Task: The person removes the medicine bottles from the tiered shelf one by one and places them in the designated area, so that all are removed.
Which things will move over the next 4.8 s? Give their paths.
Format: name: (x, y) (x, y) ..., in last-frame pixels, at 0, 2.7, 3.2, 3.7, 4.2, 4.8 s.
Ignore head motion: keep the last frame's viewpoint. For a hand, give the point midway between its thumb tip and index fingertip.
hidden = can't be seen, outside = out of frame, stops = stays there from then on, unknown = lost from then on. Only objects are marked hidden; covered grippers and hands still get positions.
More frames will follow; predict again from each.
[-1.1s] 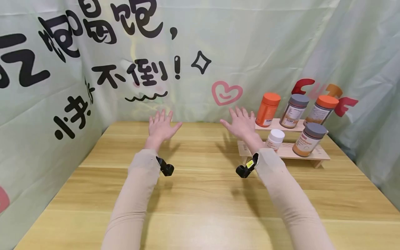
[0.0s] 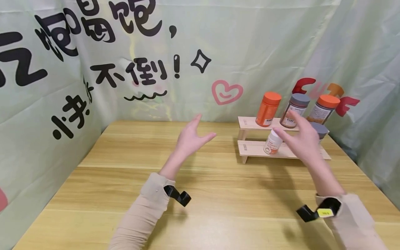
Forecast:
two-tier wooden shelf: (283, 140) (273, 140) (258, 140) (245, 139) (231, 140) (211, 140)
dark bottle with orange lid: (322, 111) (311, 112) (295, 110) (280, 110) (265, 111) (244, 111)
gray-lidded labeled bottle: (296, 110) (283, 111) (267, 111) (254, 110) (239, 111) (218, 110)
solid orange bottle: (268, 109) (257, 110) (241, 109) (228, 108) (214, 109) (193, 110)
small white bottle: (273, 142) (262, 142) (247, 141) (233, 141) (218, 141) (198, 142)
gray-lidded labeled bottle: (319, 133) (298, 141) (282, 140) (267, 139) (253, 139) (231, 139)
left hand: (211, 123) (235, 146) (221, 146) (208, 145) (194, 147) (174, 148)
right hand: (286, 119) (314, 153) (301, 153) (288, 152) (276, 153) (256, 152)

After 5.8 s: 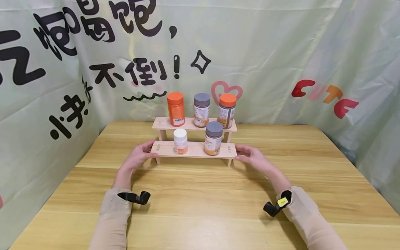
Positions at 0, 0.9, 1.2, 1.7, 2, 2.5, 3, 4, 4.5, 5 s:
dark bottle with orange lid: (226, 111) (225, 111) (225, 111) (225, 111) (225, 111) (225, 111) (237, 108) (255, 129) (251, 134) (251, 134)
right hand: (238, 152) (241, 144) (245, 126) (236, 107) (232, 106) (229, 108) (241, 105) (260, 125) (256, 131) (257, 132)

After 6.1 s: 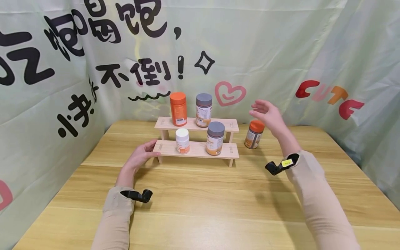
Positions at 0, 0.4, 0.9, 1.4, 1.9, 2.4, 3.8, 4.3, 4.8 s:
gray-lidded labeled bottle: (204, 110) (204, 110) (204, 110) (204, 110) (204, 110) (206, 111) (253, 104) (275, 107) (284, 119)
right hand: (256, 105) (239, 99) (222, 101) (212, 102) (207, 105) (209, 106) (258, 97) (282, 99) (290, 113)

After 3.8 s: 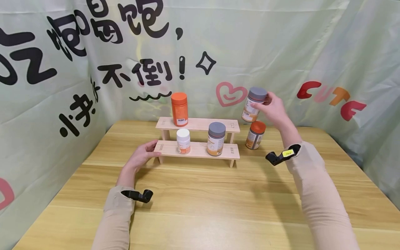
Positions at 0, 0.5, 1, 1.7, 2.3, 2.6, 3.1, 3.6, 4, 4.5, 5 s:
gray-lidded labeled bottle: (254, 105) (276, 108) (286, 120) (278, 132) (273, 138) stops
right hand: (259, 97) (283, 100) (291, 114) (284, 127) (279, 132) (278, 133) (282, 130) (285, 121) (276, 108) (252, 96) (224, 94)

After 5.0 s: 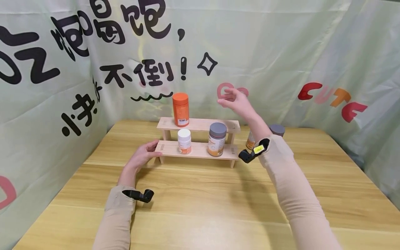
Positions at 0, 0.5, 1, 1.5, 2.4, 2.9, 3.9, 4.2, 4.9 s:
solid orange bottle: (181, 110) (181, 110) (181, 110) (181, 110) (190, 109) (207, 106) (247, 105) (262, 107) (294, 114)
right hand: (225, 95) (204, 97) (190, 99) (183, 102) (192, 101) (211, 97) (254, 98) (269, 99) (303, 106)

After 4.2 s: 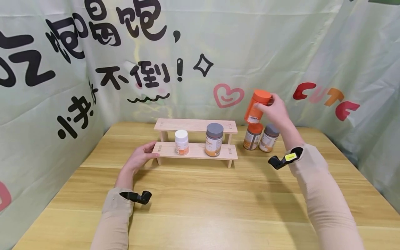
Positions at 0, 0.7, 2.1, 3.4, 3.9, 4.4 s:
solid orange bottle: (258, 107) (289, 114) (290, 139) stops
right hand: (264, 99) (297, 106) (298, 133) (300, 134) (306, 129) (299, 118)

